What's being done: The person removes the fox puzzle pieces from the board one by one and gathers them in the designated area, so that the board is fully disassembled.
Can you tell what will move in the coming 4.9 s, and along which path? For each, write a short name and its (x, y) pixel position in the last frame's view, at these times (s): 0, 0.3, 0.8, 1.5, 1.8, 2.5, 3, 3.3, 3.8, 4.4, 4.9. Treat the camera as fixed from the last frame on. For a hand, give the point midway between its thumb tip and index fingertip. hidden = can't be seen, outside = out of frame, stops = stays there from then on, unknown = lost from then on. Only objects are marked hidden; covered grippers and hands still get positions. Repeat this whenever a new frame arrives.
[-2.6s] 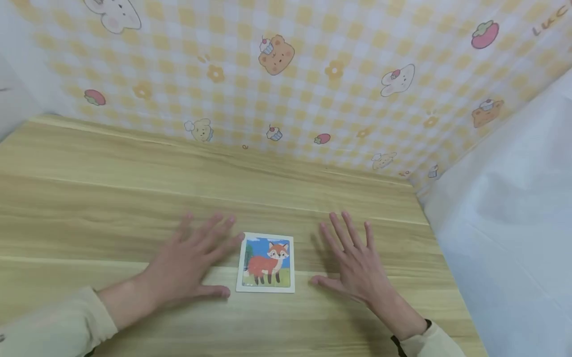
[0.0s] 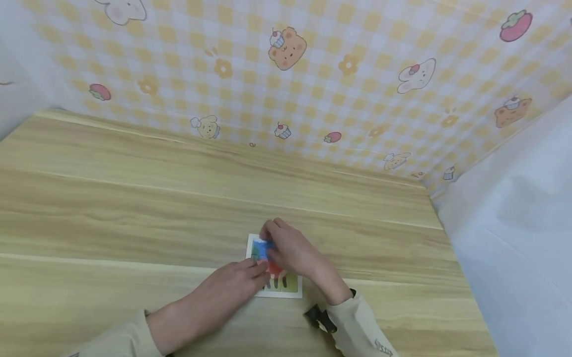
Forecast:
white fox puzzle board: (274, 267) (274, 267) (274, 267) (271, 257) (268, 251) stops
sky and treetop puzzle piece: (259, 247) (259, 246) (259, 245) (297, 225) (304, 226) (305, 230) (303, 231) (303, 231) (302, 231) (302, 231) hidden
left hand: (254, 285) (253, 284) (254, 284) (250, 276) (246, 270) (249, 266) (252, 267) (252, 269) stops
right hand: (262, 247) (258, 249) (259, 247) (298, 227) (304, 228) (305, 232) (304, 232) (304, 232) (303, 229) (286, 233) (272, 237)

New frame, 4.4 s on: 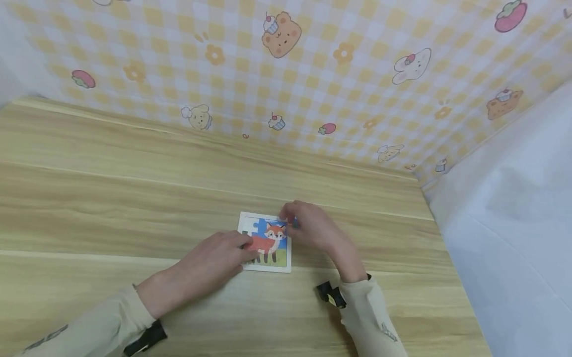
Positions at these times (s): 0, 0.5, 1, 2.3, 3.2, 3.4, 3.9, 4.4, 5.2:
right hand: (281, 226) (267, 230) (260, 230) stops

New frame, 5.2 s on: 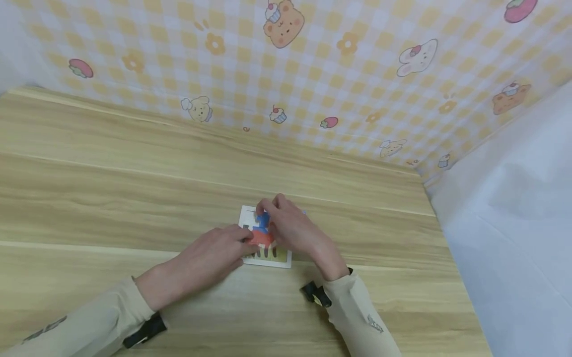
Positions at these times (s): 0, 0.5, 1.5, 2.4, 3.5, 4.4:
sky and fox ear puzzle piece: (264, 219) (265, 218) (264, 217) (274, 203) (314, 212) (317, 219)
right hand: (260, 223) (263, 220) (263, 218) (271, 208) (318, 207) (322, 218)

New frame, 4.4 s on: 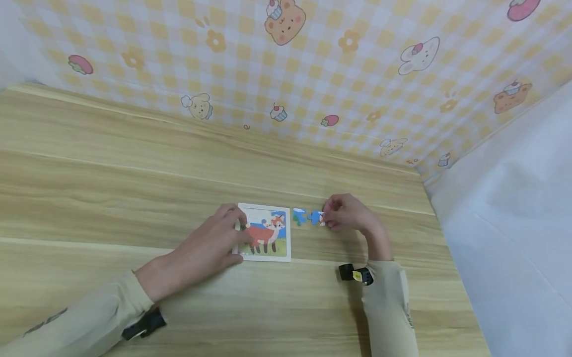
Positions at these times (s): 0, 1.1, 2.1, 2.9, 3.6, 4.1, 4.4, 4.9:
left hand: (243, 253) (236, 231) (238, 232) unknown
right hand: (322, 217) (321, 218) (280, 222) (274, 227) (277, 221) (278, 220) stops

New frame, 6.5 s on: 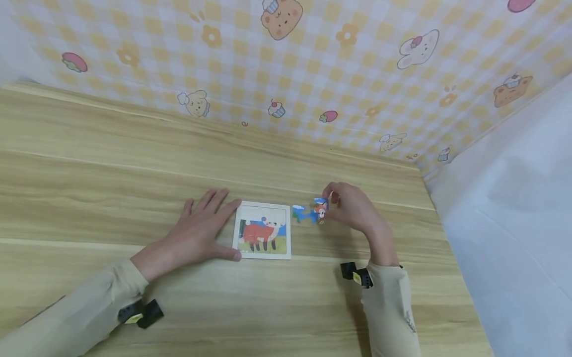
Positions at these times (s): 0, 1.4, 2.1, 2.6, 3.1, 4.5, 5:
fox face puzzle piece: (321, 207) (337, 215) stops
right hand: (321, 210) (339, 216) (338, 220) (337, 220) (337, 218) (254, 230) (251, 229)

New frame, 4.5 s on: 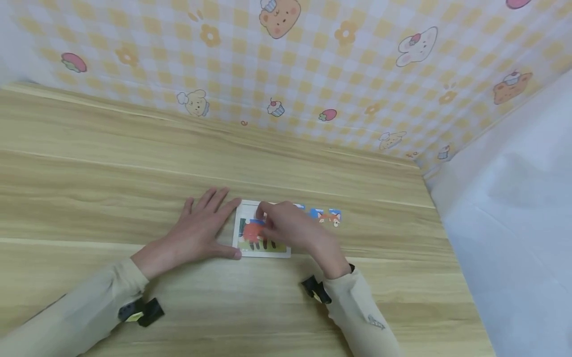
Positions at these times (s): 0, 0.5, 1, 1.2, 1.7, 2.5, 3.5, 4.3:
fox tail and tree puzzle piece: (248, 228) (248, 228) (248, 228) (248, 228) (248, 228) (247, 229) (249, 226) (305, 209)
right hand: (254, 228) (250, 228) (251, 227) (251, 226) (251, 226) (251, 227) (251, 226) (308, 212)

